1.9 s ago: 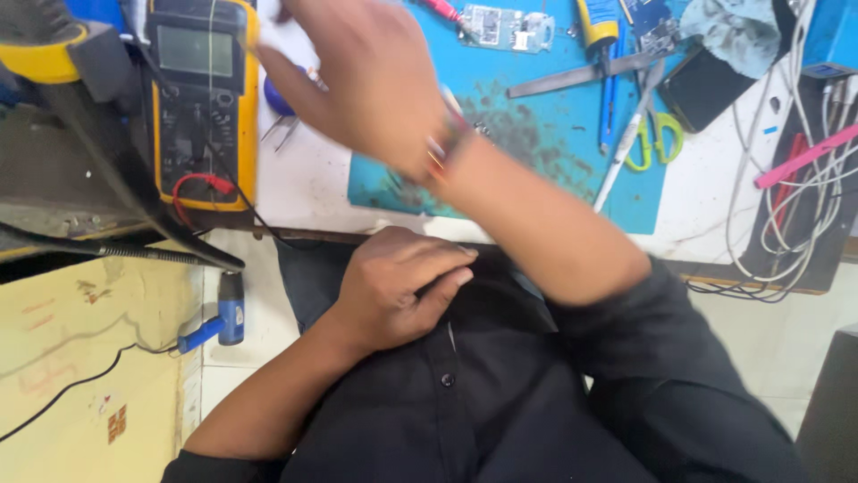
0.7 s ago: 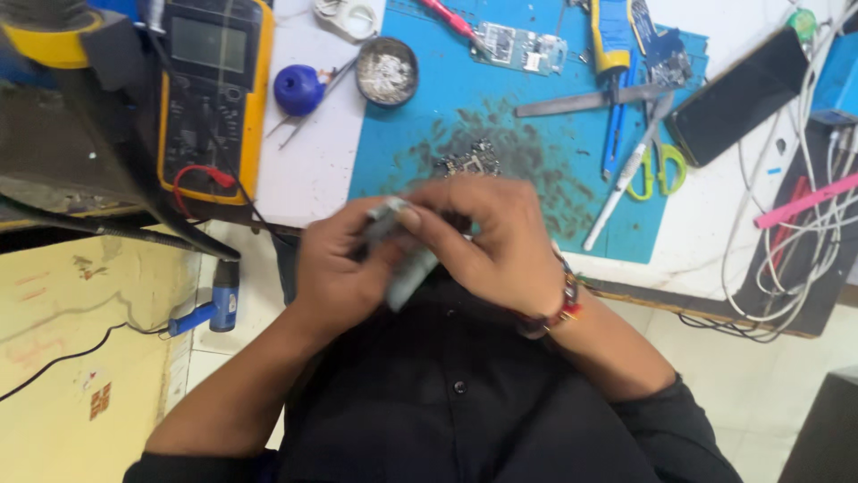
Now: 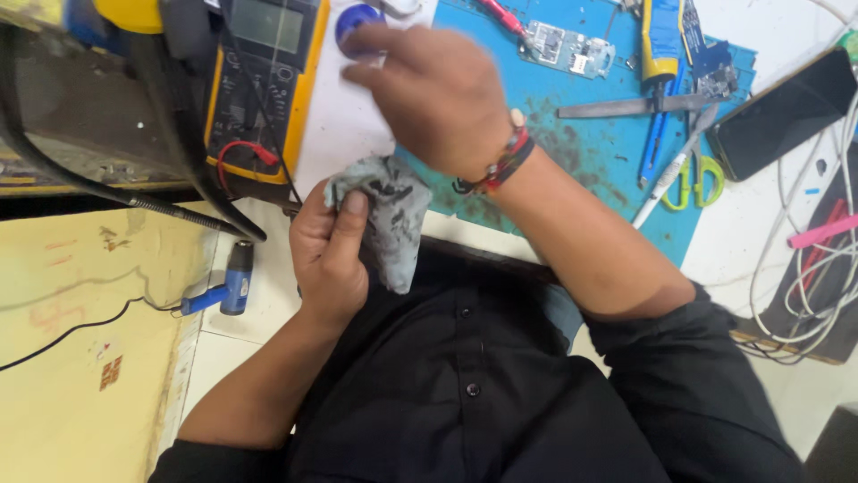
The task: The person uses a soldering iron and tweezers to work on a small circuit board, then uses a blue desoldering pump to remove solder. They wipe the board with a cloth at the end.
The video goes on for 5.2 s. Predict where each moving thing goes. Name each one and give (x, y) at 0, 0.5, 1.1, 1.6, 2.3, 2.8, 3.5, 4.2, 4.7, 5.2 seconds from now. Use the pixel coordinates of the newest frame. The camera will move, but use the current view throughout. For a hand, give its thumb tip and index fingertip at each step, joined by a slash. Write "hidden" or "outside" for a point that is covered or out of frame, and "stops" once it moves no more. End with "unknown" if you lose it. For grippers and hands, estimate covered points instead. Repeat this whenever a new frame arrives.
stained light blue cloth: (389, 215) (431, 154) (441, 151) (508, 209) (484, 271) (506, 274) (516, 272) (580, 184) (562, 191) (548, 196)
metal tweezers: (510, 165) (644, 228) (552, 231) (595, 236) hidden hidden hidden (585, 178) (568, 188) (567, 201)
small dark circuit board: (520, 161) (520, 161) (520, 161) (520, 161) (520, 161) (520, 161) (520, 161) (513, 144) (504, 139) (503, 138)
left hand: (355, 195)/(370, 177) (388, 142)/(402, 122) (396, 153)/(408, 128) (485, 228)/(460, 157) (501, 251)/(506, 243) (521, 249)/(524, 235) (522, 276)/(517, 263) (508, 178)/(506, 156) stops
right hand: (387, 78)/(369, 67) (578, 206)/(564, 183) (543, 219)/(508, 208) (544, 231)/(545, 215) (526, 257)/(532, 246) (524, 257)/(504, 265) (544, 274)/(532, 239) (546, 171)/(555, 165) (527, 168)/(536, 160) (522, 171)/(533, 161)

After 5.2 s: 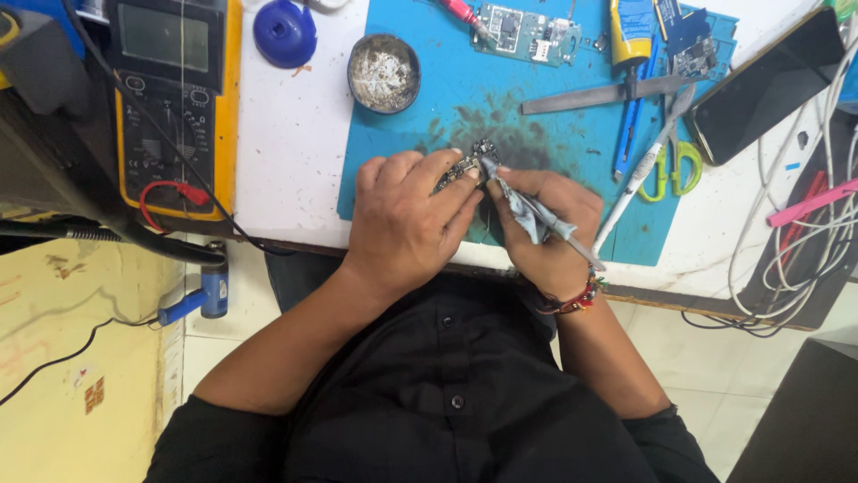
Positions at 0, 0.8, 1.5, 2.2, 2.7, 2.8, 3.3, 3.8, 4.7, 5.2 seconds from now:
stained light blue cloth: (527, 211) (525, 209) (513, 217) (510, 216) (511, 215) (508, 217) (512, 214) (578, 197) (556, 208) (551, 210)
metal tweezers: (547, 221) (546, 220) (533, 235) (529, 234) (533, 234) (529, 233) (533, 230) (604, 209) (574, 209) (569, 213)
small dark circuit board: (465, 166) (467, 164) (471, 162) (473, 162) (474, 161) (475, 162) (473, 165) (482, 185) (466, 169) (471, 167)
right hand: (495, 185)/(507, 175) (495, 190)/(505, 176) (497, 201)/(501, 177) (494, 200)/(499, 176) (499, 205)/(499, 178) (497, 205)/(498, 178) (499, 198)/(500, 175) (536, 184)/(547, 175) (507, 187)/(523, 180) (507, 186)/(524, 180)

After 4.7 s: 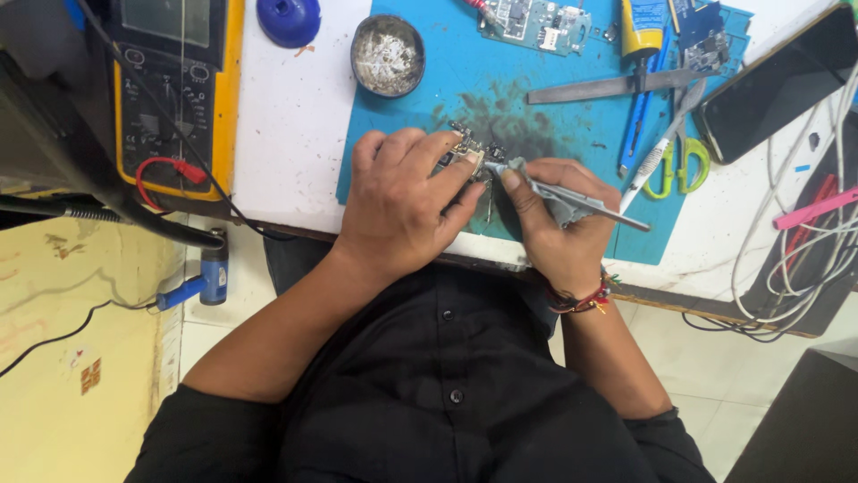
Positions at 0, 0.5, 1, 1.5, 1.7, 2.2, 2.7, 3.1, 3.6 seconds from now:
stained light blue cloth: (556, 199) (551, 200) (549, 198) (552, 201) (553, 200) (549, 201) (550, 202) (548, 203) (514, 212)
metal tweezers: (574, 199) (569, 203) (565, 203) (570, 201) (571, 200) (562, 203) (567, 206) (566, 207) (534, 237)
right hand: (508, 176)/(524, 169) (508, 175)/(525, 169) (508, 174)/(523, 168) (509, 176)/(522, 169) (510, 175)/(522, 168) (507, 177)/(518, 168) (508, 177)/(522, 169) (510, 177)/(523, 171) (504, 203)/(505, 181)

